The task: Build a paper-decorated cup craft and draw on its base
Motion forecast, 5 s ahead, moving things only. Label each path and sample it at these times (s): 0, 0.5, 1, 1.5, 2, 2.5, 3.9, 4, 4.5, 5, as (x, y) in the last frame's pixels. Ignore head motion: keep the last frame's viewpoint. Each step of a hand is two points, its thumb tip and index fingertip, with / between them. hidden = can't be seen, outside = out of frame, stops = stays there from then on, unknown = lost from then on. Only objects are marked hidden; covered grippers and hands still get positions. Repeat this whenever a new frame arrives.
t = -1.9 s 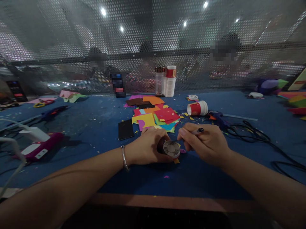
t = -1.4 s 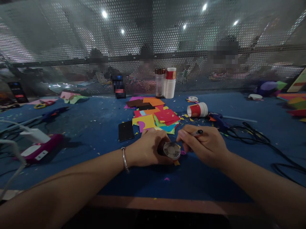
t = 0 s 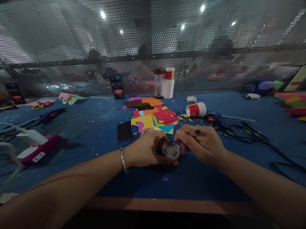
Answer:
right hand: (177, 132)/(179, 145) (177, 133)/(178, 146) (178, 134)/(179, 147) (180, 133)/(185, 148) (178, 135)/(183, 149) (177, 137)/(185, 152) (177, 134)/(189, 147) (175, 136)/(188, 149) (178, 134)/(178, 146) (177, 133)/(179, 147)

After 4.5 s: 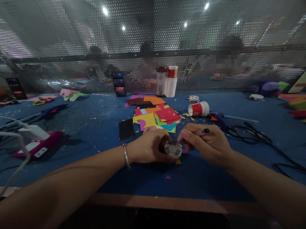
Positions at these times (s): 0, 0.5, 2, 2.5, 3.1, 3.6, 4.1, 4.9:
right hand: (181, 132)/(181, 145) (181, 131)/(182, 146) (181, 133)/(181, 146) (183, 133)/(187, 149) (182, 133)/(185, 151) (181, 132)/(182, 146) (184, 134)/(188, 151) (182, 132)/(183, 146)

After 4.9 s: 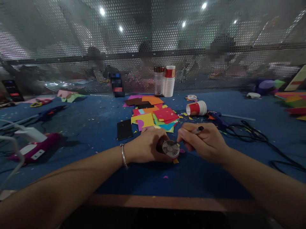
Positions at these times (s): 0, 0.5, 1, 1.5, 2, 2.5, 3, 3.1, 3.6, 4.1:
decorated paper cup: (168, 148) (168, 148) (168, 148) (168, 148) (168, 148) (168, 148) (168, 148) (168, 148) (168, 148) (166, 131)
pen with black ends: (193, 133) (196, 133) (192, 133) (192, 132) (195, 133) (191, 133) (191, 131) (191, 131) (196, 131) (195, 111)
left hand: (174, 163)/(167, 147) (174, 162)/(167, 146) (174, 162)/(167, 147) (174, 163)/(167, 147) (174, 162)/(167, 147) (174, 162)/(167, 147) (174, 163)/(166, 148) (174, 163)/(166, 148) (174, 163)/(167, 147) (165, 139)/(162, 126)
right hand: (178, 131)/(180, 145) (181, 131)/(186, 149) (178, 132)/(179, 147) (179, 130)/(179, 144) (179, 130)/(183, 147) (177, 131)/(178, 148) (177, 129)/(178, 143) (177, 128)/(178, 143) (184, 126)/(183, 142) (191, 111)/(184, 112)

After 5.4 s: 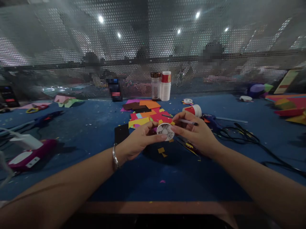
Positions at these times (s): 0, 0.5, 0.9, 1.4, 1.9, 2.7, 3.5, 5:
decorated paper cup: (165, 132) (163, 135) (161, 133) (162, 138) (163, 139) (163, 153) stops
pen with black ends: (185, 122) (179, 122) (180, 122) (179, 124) (181, 122) (183, 133) (182, 135) (183, 136)
left hand: (170, 138)/(166, 129) (167, 138)/(162, 133) (166, 136)/(160, 132) (168, 141)/(162, 134) (169, 142)/(164, 136) (171, 168)/(167, 147) (170, 169)/(167, 150) (170, 169)/(166, 150)
right hand: (169, 128)/(174, 123) (167, 131)/(171, 125) (169, 129)/(172, 125) (168, 131)/(172, 128) (171, 125)/(173, 126) (177, 125)/(178, 140) (175, 129)/(177, 144) (175, 133)/(182, 155)

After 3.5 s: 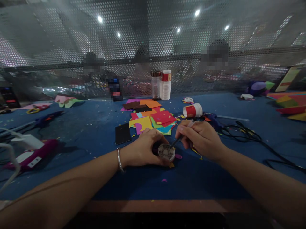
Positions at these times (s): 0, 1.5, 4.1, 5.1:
right hand: (177, 127)/(178, 142) (176, 131)/(184, 153) (174, 133)/(176, 151) (177, 129)/(180, 147)

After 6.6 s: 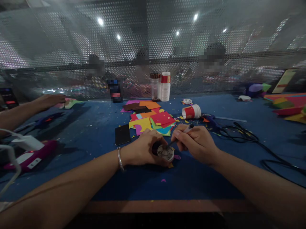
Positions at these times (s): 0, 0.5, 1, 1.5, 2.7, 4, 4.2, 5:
decorated paper cup: (164, 152) (164, 152) (163, 152) (163, 151) (162, 137) (161, 144) (160, 144) (161, 138)
pen with black ends: (182, 135) (182, 134) (183, 134) (185, 134) (177, 127) (186, 124) (189, 126) (182, 128)
left hand: (170, 168)/(166, 149) (170, 169)/(166, 149) (171, 168)/(166, 150) (170, 168)/(167, 150) (167, 147)/(157, 132) (162, 154)/(157, 142) (161, 154)/(157, 139) (161, 144)/(153, 133)
right hand: (173, 132)/(180, 151) (174, 132)/(179, 151) (176, 131)/(183, 151) (178, 131)/(180, 148) (169, 130)/(169, 130) (176, 123)/(172, 131) (180, 123)/(176, 137) (171, 134)/(170, 128)

